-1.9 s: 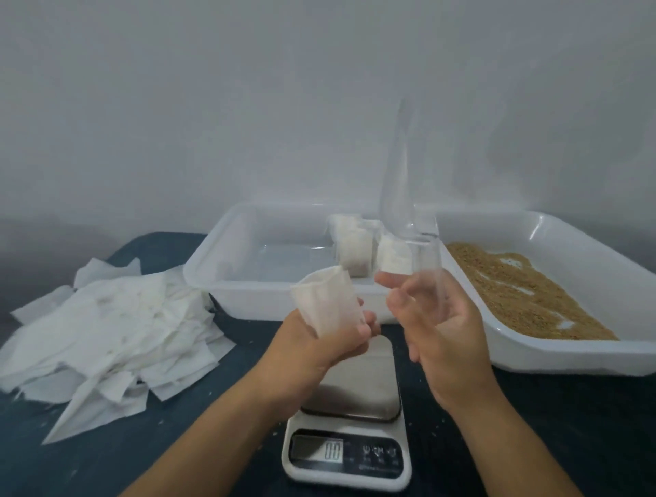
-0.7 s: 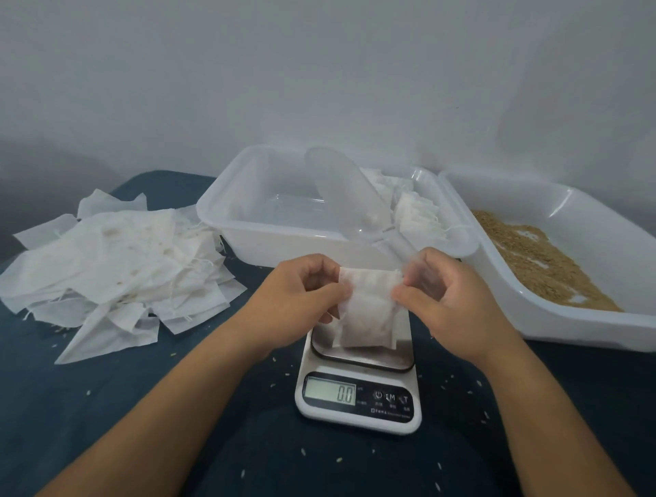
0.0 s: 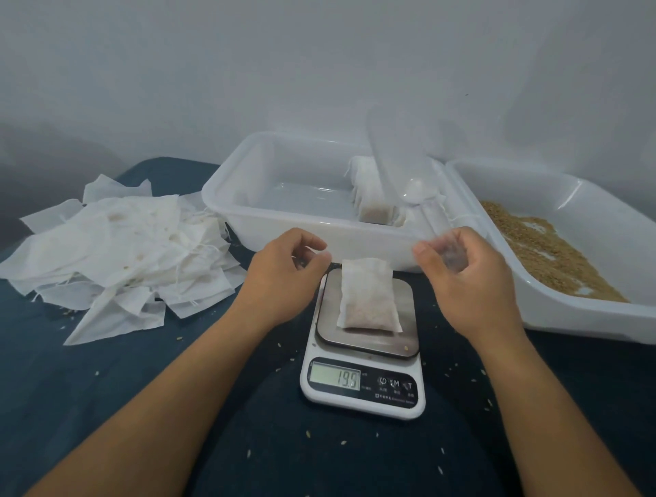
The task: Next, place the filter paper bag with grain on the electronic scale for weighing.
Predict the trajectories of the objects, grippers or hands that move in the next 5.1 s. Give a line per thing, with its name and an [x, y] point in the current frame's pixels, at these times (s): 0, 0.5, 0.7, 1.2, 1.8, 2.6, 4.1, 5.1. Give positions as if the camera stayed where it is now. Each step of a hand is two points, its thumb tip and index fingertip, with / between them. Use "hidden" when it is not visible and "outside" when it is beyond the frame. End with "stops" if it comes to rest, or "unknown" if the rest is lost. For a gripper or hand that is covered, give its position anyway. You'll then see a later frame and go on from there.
clear plastic scoop: [412, 184] [443, 173] [436, 177] [394, 196] [390, 197] [491, 132] [538, 216] [476, 208]
white filter paper bag with grain: [368, 296] [368, 296] [368, 296] [370, 295] [384, 287] [370, 273] [376, 277] [352, 258]
left hand: [325, 250]/[324, 247] [315, 245]/[314, 252] [323, 253]/[321, 268] [352, 278]/[347, 290] [380, 275]/[370, 280] [392, 304]/[383, 275] [383, 305]/[377, 284] [360, 275]/[351, 268]
right hand: [417, 244]/[428, 255] [435, 232]/[441, 246] [429, 234]/[435, 246] [398, 259]/[417, 273] [399, 270]/[425, 277] [493, 201]/[469, 220] [549, 231]/[551, 231] [564, 227]/[554, 191]

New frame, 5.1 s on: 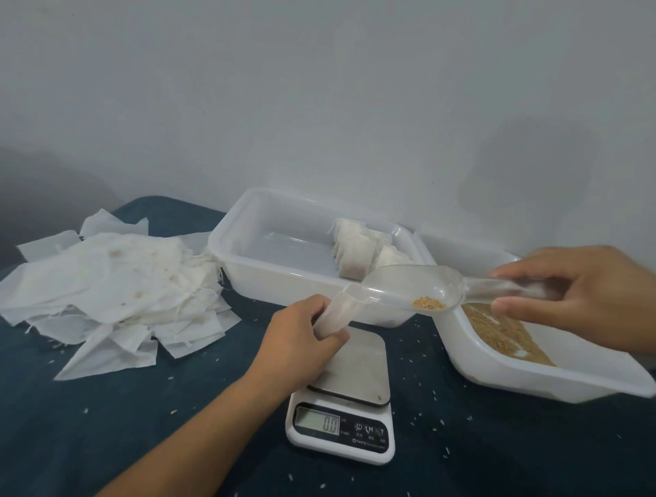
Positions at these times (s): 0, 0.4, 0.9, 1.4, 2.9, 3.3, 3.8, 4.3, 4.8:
clear plastic scoop: [441, 288] [435, 277] [473, 223] [397, 247] [373, 277] [393, 267] [419, 266] [417, 269] [441, 263]
white filter paper bag with grain: [338, 313] [341, 315] [344, 309] [347, 311] [358, 349] stops
left hand: [345, 329]/[338, 322] [348, 332]/[340, 324] [353, 328]/[343, 324] [358, 315]/[367, 313] [345, 327]/[350, 331] [330, 311]/[321, 287] [315, 302]/[310, 289] [326, 311]/[318, 299] [357, 323]/[356, 307]
right hand: [498, 310]/[492, 283] [490, 288]/[470, 255] [507, 260]/[515, 260] [378, 308]/[375, 308] [372, 334]/[408, 354] [385, 322]/[414, 347] [402, 313]/[414, 336] [404, 313]/[410, 332] [422, 307]/[425, 326]

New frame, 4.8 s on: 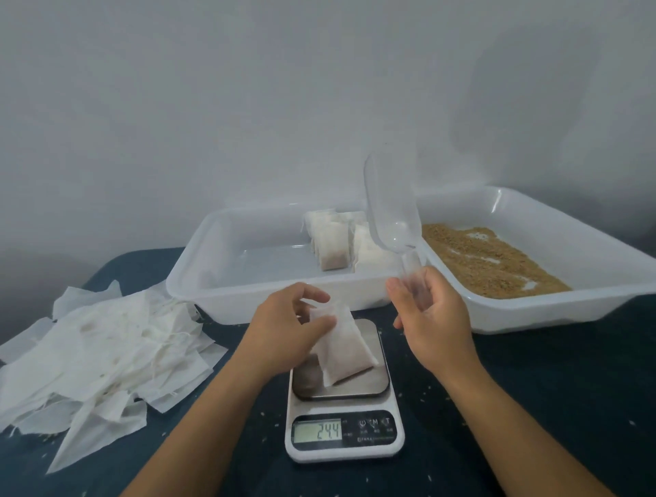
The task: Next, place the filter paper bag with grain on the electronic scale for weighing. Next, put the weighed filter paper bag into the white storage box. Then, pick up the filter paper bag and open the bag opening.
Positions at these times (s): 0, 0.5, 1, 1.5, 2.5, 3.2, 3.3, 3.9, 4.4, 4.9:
clear plastic scoop: [397, 227] [425, 212] [435, 205] [438, 206] hidden hidden hidden hidden hidden hidden
white filter paper bag with grain: [341, 345] [341, 236] [345, 247] [333, 247] stops
white filter paper bag: hidden hidden hidden hidden hidden hidden hidden hidden [181, 307] [279, 339]
white filter paper bag: hidden hidden hidden hidden hidden hidden hidden hidden [173, 357] [242, 380]
left hand: [334, 316]/[328, 301] [337, 209]/[338, 202] [339, 235]/[342, 229] [333, 212]/[326, 200] unknown
right hand: [390, 279]/[401, 297] [409, 266]/[423, 289] [422, 260]/[429, 282] [423, 258]/[427, 273] unknown

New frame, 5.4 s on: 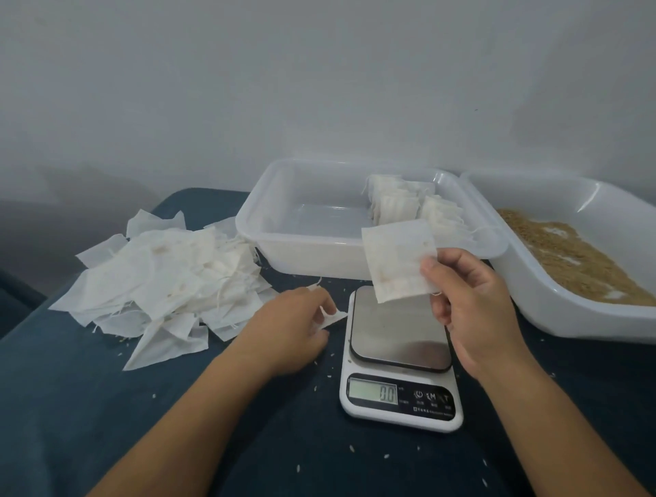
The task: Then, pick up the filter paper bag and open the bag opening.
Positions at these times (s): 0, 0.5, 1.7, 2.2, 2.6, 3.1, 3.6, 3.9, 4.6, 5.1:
white filter paper bag: [400, 260] [392, 269] [362, 274] [376, 281] [384, 286] [369, 283] [360, 277] [371, 292] [356, 314] [357, 318]
white filter paper bag: [326, 316] [229, 261] [234, 277] stops
left hand: [325, 327]/[334, 309] [209, 249]/[199, 227] [370, 283]/[379, 292] [333, 262]/[316, 263] [370, 298]/[375, 293] [350, 288]/[342, 271] [353, 293]/[342, 277] [367, 298]/[360, 281] [374, 342]/[389, 294] [372, 350]/[390, 316]
right hand: [421, 260]/[418, 265] [416, 264]/[410, 270] [382, 290]/[376, 291] [395, 282]/[394, 297] [380, 293]/[380, 307] [369, 300]/[383, 304] [365, 321]/[357, 298] [366, 317]/[365, 312] [384, 319]/[380, 334] [379, 319]/[378, 332]

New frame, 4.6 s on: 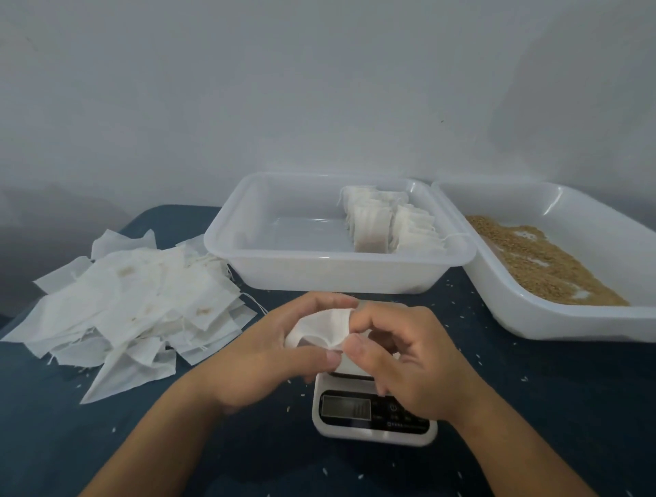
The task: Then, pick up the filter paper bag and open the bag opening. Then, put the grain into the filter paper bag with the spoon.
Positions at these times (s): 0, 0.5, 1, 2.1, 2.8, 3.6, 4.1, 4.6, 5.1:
clear plastic scoop: hidden hidden hidden hidden hidden [519, 248] [512, 253] [636, 263] [613, 286]
white filter paper bag: [322, 330] [324, 334] [374, 294] [366, 326] [363, 312] [370, 304] [372, 302] [377, 305] [379, 309]
left hand: [340, 358]/[356, 307] [340, 367]/[358, 329] [382, 339]/[402, 316] [389, 355]/[393, 326] [394, 332]/[389, 318] [390, 320]/[380, 304] [390, 318]/[377, 302] [392, 321]/[383, 310] [397, 328]/[385, 310]
right hand: [348, 334]/[347, 349] [343, 335]/[345, 348] [390, 300]/[383, 312] [376, 332]/[373, 336] [390, 320]/[386, 316] [533, 250]/[545, 232] [509, 273]/[510, 276] outside outside/[626, 269]

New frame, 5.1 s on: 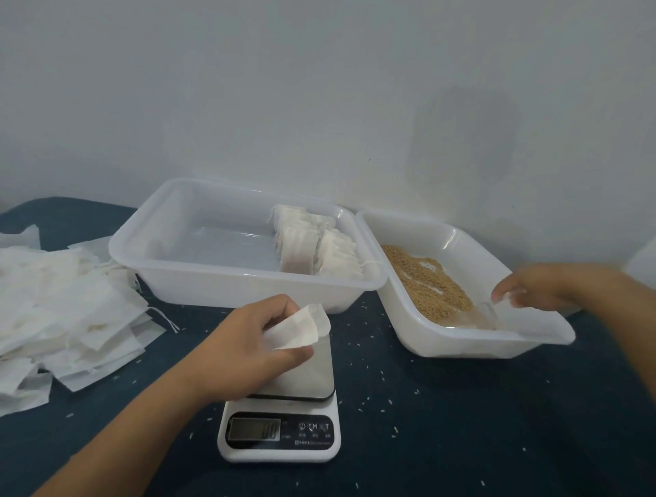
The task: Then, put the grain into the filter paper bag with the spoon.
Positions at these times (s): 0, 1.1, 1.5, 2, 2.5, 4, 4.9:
clear plastic scoop: [484, 314] [405, 250] [424, 222] [364, 291] [367, 279] [344, 249] [429, 261]
white filter paper bag: [297, 330] [290, 312] [272, 295] [270, 300] [274, 301] [280, 308] [278, 309]
left hand: [312, 348]/[303, 330] [309, 333]/[306, 313] [303, 312]/[295, 291] [291, 310]/[275, 300] [292, 312]/[275, 300] [297, 318]/[281, 309] [293, 320]/[285, 306]
right hand: [514, 298]/[492, 300] [412, 254]/[420, 270] [438, 239]/[435, 254] [417, 313]/[401, 287] [427, 303]/[410, 276] [409, 256]/[400, 236] [445, 264]/[443, 258]

